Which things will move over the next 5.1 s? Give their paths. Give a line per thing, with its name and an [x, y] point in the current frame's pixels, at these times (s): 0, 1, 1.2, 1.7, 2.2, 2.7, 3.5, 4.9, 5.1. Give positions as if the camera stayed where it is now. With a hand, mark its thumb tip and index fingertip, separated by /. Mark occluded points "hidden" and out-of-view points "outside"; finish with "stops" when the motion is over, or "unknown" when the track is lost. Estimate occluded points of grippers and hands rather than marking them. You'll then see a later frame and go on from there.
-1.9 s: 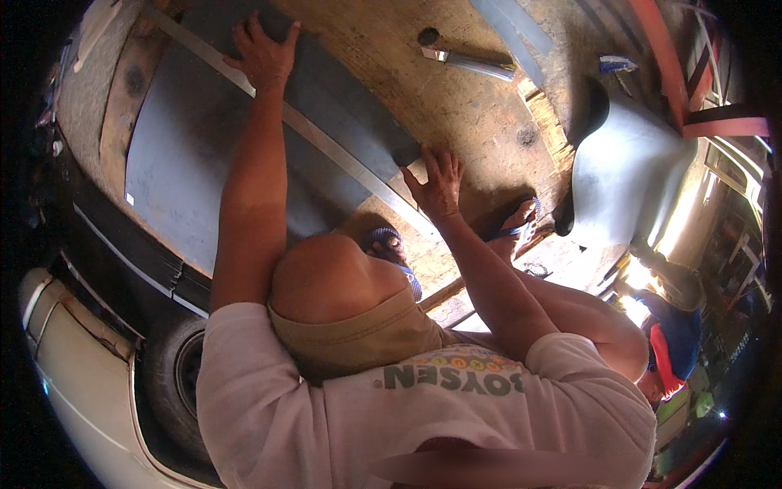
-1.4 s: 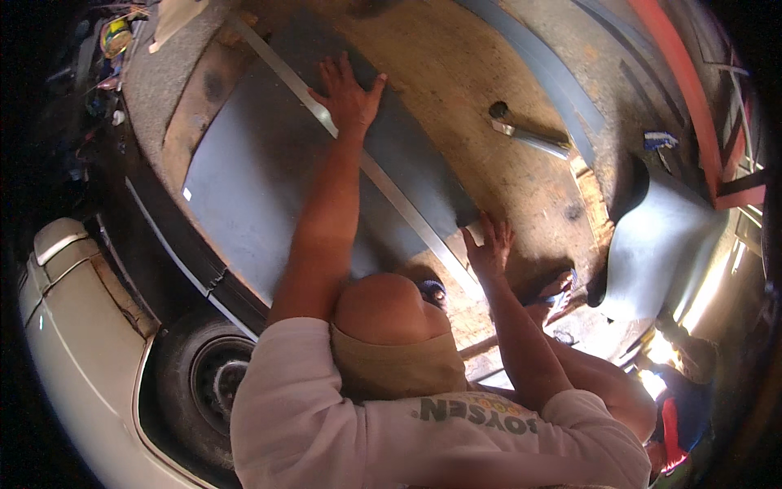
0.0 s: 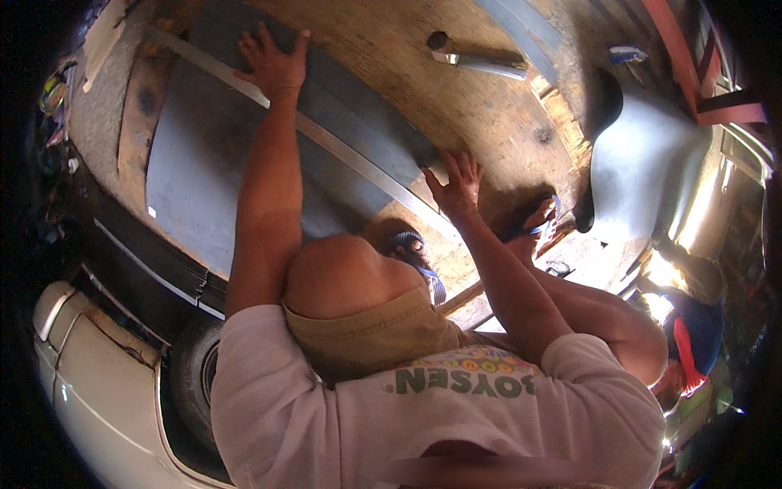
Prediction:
dark gray sheet-metal strip: [342, 86] [351, 97] [356, 95] [346, 86] [355, 97] [340, 94] [366, 115] [392, 132] [393, 133]
small white chalk piece: hidden hidden hidden hidden hidden hidden outside [415, 165] [414, 163]
left hand: [310, 34]/[259, 24] [322, 44]/[275, 33] [323, 41]/[276, 30] unknown
right hand: [425, 172]/[440, 151] [434, 188]/[454, 166] [434, 185]/[453, 163] [431, 174]/[449, 152] [439, 192]/[459, 170] [453, 136]/[467, 111] outside [414, 177]/[412, 171] [410, 175]/[409, 171]

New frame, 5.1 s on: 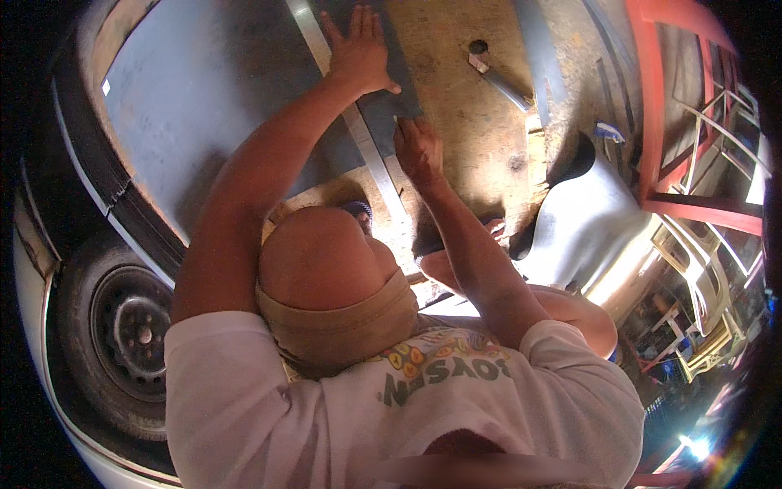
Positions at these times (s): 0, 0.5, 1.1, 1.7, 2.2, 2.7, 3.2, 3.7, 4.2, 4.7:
long steel ruler: [351, 114] [351, 114] [351, 114] [351, 114] [351, 114] [351, 114] [351, 114] [312, 64] [349, 23] [360, 22]
dark gray sheet-metal strip: [403, 81] [406, 84] [413, 77] [379, 38] [391, 38] [387, 43] [386, 41] outside [503, 25] [503, 25]
small white chalk piece: [396, 120] [399, 121] [404, 104] [416, 66] [418, 18] outside outside stops
left hand: [392, 87]/[375, 16] [393, 91]/[376, 21] [405, 88]/[386, 15] [357, 13]/outside [368, 12]/outside [361, 22]/outside [360, 18]/outside [325, 26]/outside outside outside
right hand: [400, 129]/[401, 125] [399, 132]/[401, 128] [404, 118]/[406, 114] [410, 76]/[412, 64] outside outside outside [431, 15]/[469, 2] [400, 184]/[428, 164] [403, 189]/[418, 174]

